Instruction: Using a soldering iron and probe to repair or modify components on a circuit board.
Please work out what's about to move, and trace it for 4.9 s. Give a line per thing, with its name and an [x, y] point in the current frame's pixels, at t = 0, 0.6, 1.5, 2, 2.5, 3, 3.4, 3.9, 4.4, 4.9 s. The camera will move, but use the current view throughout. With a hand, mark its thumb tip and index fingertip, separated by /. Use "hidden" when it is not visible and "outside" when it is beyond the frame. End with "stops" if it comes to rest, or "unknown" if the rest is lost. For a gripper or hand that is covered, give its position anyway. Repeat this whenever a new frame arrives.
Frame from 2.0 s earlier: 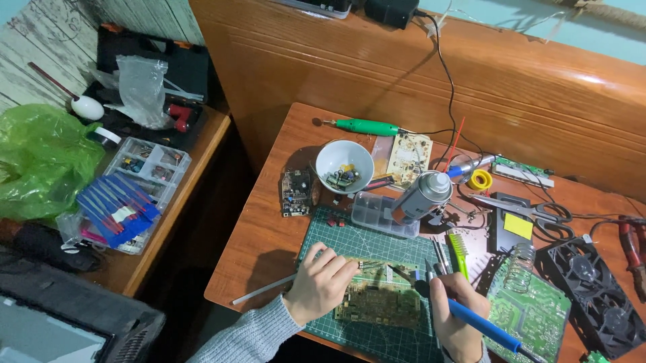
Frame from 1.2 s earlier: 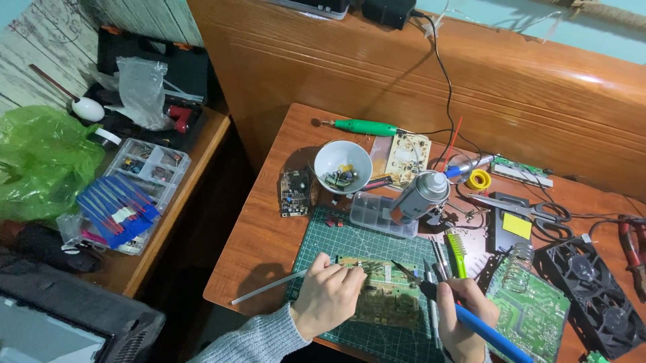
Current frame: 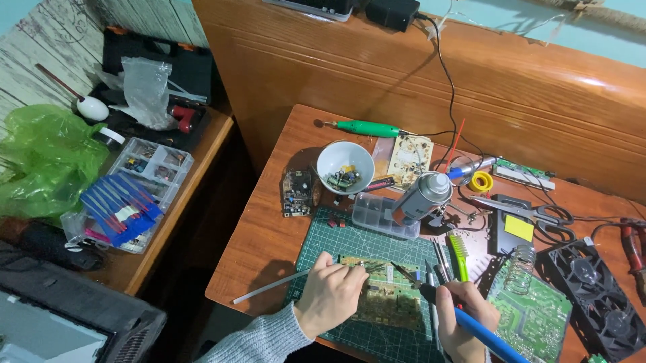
left hand: [365, 273]/[358, 285] [366, 274]/[354, 291] [367, 273]/[357, 289] [367, 278]/[363, 293] [360, 271]/[362, 287] [362, 273]/[354, 287] [355, 270]/[352, 282] [356, 270]/[349, 276] [358, 273]/[354, 270] [357, 273]/[354, 269]
right hand: [441, 285]/[439, 292] [441, 285]/[438, 293] [441, 286]/[438, 292] [441, 287]/[438, 293] [442, 287]/[439, 294] [442, 285]/[440, 292] [435, 282]/[434, 294] [431, 282]/[429, 294] stops

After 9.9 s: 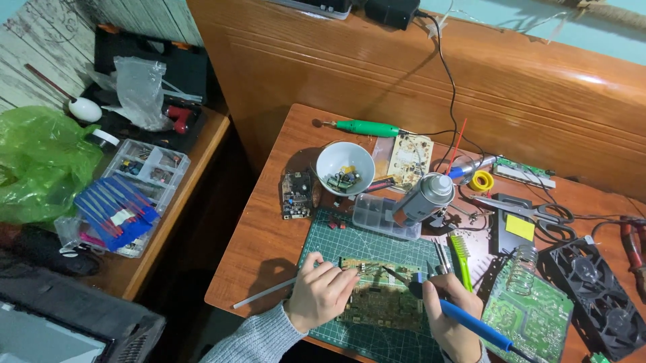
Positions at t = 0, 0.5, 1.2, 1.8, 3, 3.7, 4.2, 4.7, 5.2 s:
blue soldering iron: [456, 315] [458, 317] [456, 315] [459, 314] [462, 313] [466, 312] [462, 310] [466, 303] [467, 303]

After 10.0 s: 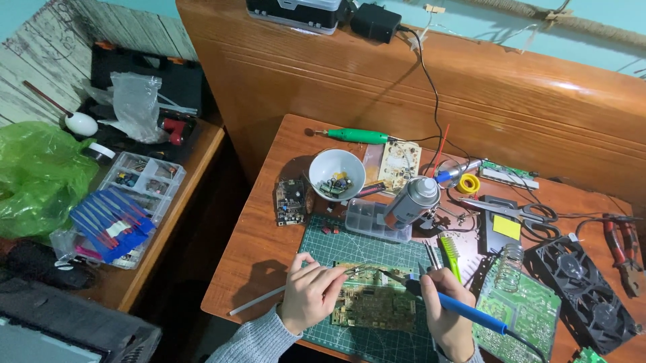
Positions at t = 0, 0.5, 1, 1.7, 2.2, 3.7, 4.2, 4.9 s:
blue soldering iron: [455, 307] [459, 308] [460, 307] [457, 307] [453, 306] [455, 305] [458, 307] [466, 317]
left hand: [346, 274]/[345, 271] [345, 274]/[345, 270] [344, 273]/[344, 270] [344, 273]/[345, 271] [346, 274]/[344, 272] [346, 274]/[345, 271] [345, 274]/[346, 270] [340, 276]/[334, 280]
right hand: [424, 276]/[427, 292] [427, 278]/[428, 291] [429, 276]/[428, 288] [427, 277]/[428, 291] [421, 276]/[423, 291] [423, 277]/[426, 290] [427, 277]/[428, 288] [443, 286]/[438, 292]

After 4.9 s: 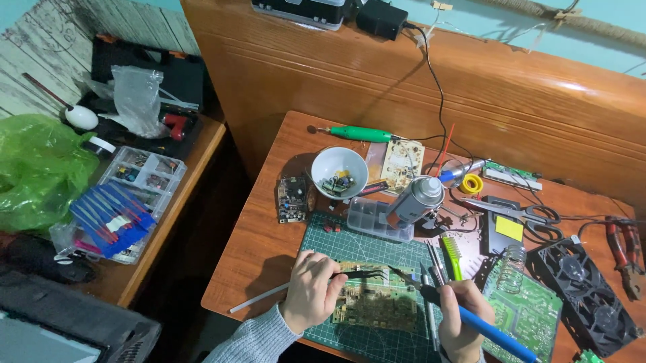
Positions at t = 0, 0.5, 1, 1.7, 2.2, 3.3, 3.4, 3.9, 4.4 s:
blue soldering iron: [468, 318] [466, 320] [463, 320] [445, 324] [445, 324] [442, 325] [442, 325] [441, 325] [458, 324]
black curved tweezers: [353, 274] [349, 273] [352, 279] [353, 277] [353, 277] [354, 278] [354, 278] [359, 289] [359, 283]
left hand: [342, 275]/[335, 279] [336, 272]/[345, 270] [339, 277]/[348, 274] [342, 279]/[337, 283] [341, 279]/[338, 283] [342, 279]/[338, 284] [342, 279]/[338, 285] [347, 287]/[344, 291] [348, 284]/[342, 288]
right hand: [446, 287]/[440, 293] [442, 290]/[438, 300] [439, 292]/[436, 303] [417, 291]/[419, 304] [416, 291]/[418, 305] [416, 292]/[414, 302] [416, 291]/[414, 301] [415, 292]/[412, 300] [438, 293]/[432, 297]

